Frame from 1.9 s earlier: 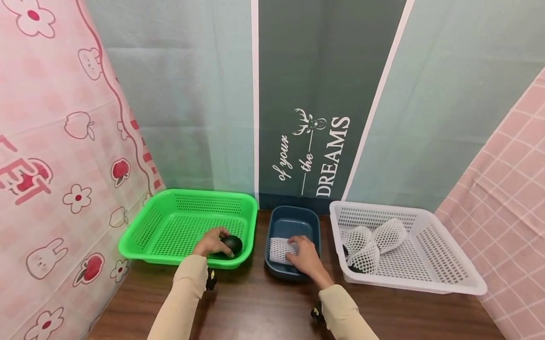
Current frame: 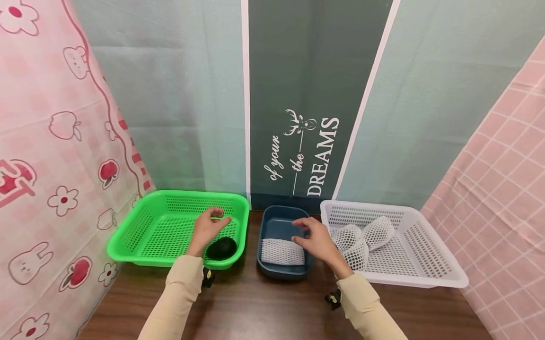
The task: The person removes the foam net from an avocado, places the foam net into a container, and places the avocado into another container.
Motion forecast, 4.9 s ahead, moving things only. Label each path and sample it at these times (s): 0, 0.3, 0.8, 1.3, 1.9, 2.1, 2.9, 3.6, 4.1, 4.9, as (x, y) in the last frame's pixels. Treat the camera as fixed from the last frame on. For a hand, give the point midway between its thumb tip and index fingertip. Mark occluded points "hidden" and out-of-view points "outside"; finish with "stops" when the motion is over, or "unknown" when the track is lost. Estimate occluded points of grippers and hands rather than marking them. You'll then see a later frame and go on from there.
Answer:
left hand: (231, 217) (242, 211) (264, 214) (282, 222) (304, 235) (310, 240) (325, 252) (336, 259) (343, 257) (345, 259)
right hand: (298, 234) (308, 230) (329, 226) (346, 227) (359, 230) (361, 231) (372, 225) (382, 229) (385, 230) (388, 225)

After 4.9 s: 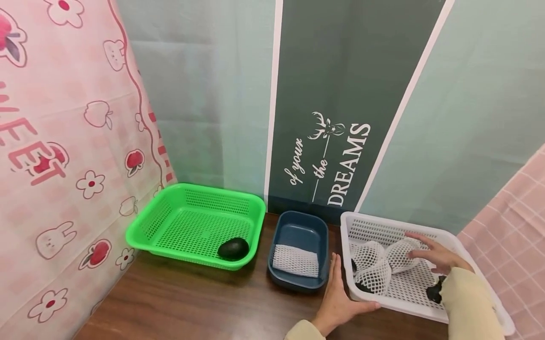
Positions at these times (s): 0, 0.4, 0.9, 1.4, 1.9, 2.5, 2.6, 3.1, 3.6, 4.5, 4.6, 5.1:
white foam net: (403, 254) (403, 254) (394, 252) (394, 253) (392, 255) (395, 255) (396, 255) (403, 258) (410, 255) (413, 248) (414, 248) (415, 257)
left hand: (364, 278) (367, 276) (371, 277) (370, 277) (370, 278) (370, 278) (370, 279) (370, 279) (367, 272) (365, 258) (363, 257) (355, 251)
right hand: (416, 246) (409, 247) (413, 253) (409, 255) (409, 257) (407, 256) (408, 256) (415, 254) (419, 248) (421, 243) (420, 244) (419, 249)

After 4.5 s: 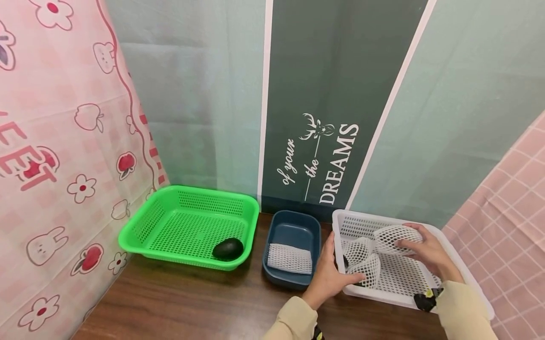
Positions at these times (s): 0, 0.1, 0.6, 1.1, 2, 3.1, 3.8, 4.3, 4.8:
dark green avocado: (396, 239) (395, 239) (394, 244) (387, 246) (368, 254) (351, 258) (338, 252) (326, 252) (316, 249)
white foam net: (397, 239) (396, 239) (395, 244) (387, 246) (367, 254) (350, 258) (337, 252) (325, 252) (315, 249)
left hand: (356, 253) (354, 252) (346, 247) (346, 247) (346, 245) (347, 248) (330, 243) (317, 242) (306, 240)
right hand: (408, 238) (408, 238) (407, 243) (398, 243) (377, 253) (361, 258) (361, 246) (351, 249) (339, 249)

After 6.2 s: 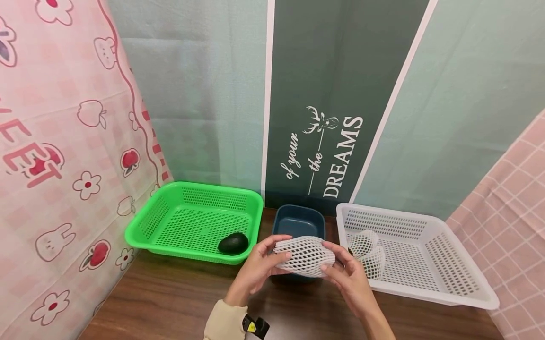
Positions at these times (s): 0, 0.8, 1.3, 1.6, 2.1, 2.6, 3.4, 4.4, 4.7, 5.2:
dark green avocado: (305, 256) (301, 279) (297, 290) (296, 296) (294, 306) (293, 311) (290, 311) (287, 311) (284, 309) (274, 304)
white foam net: (304, 256) (300, 279) (296, 290) (295, 296) (293, 306) (292, 311) (290, 311) (295, 313) (297, 313) (300, 311)
left hand: (297, 248) (292, 275) (289, 287) (288, 293) (286, 301) (285, 306) (268, 300) (280, 310) (282, 310) (277, 305)
right hand: (329, 257) (324, 281) (319, 293) (317, 300) (313, 308) (311, 311) (307, 312) (309, 315) (313, 317) (321, 311)

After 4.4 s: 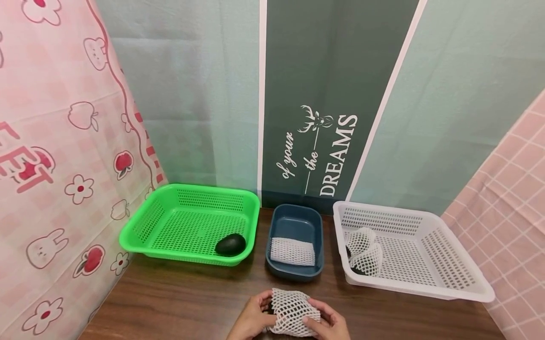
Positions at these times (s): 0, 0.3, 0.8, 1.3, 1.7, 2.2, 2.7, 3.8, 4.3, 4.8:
dark green avocado: (286, 311) (284, 309) (273, 304) (266, 302) (251, 300) (232, 280) (218, 243) (225, 196) (234, 202) (233, 215)
white foam net: (294, 313) (296, 313) (299, 311) (302, 311) (312, 313) (307, 292) (309, 251) (295, 226) (292, 232) (290, 240)
left hand: (279, 311) (281, 311) (276, 305) (272, 301) (256, 298) (234, 281) (223, 241) (231, 196) (240, 203) (240, 217)
right hand: (309, 315) (313, 316) (321, 310) (324, 312) (333, 314) (330, 292) (334, 250) (317, 225) (309, 230) (301, 239)

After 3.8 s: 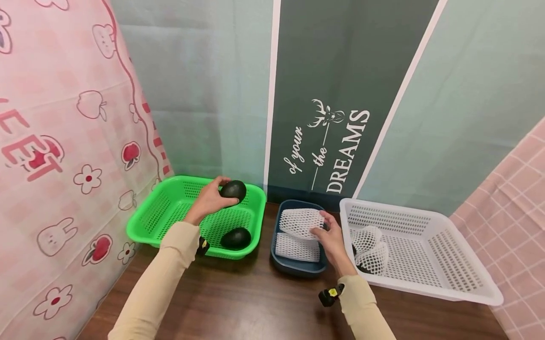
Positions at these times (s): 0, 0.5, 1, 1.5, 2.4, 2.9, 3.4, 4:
dark green avocado: (232, 191) (241, 197) (239, 209) (243, 215) stops
white foam net: (301, 223) (298, 229) (295, 235) (293, 239) (293, 238) (299, 230) stops
left hand: (238, 191) (246, 197) (246, 211) (249, 218) (250, 214) (249, 210) (252, 204) (260, 194)
right hand: (323, 222) (315, 227) (306, 236) (304, 239) (303, 237) (305, 230) (311, 222) (324, 217)

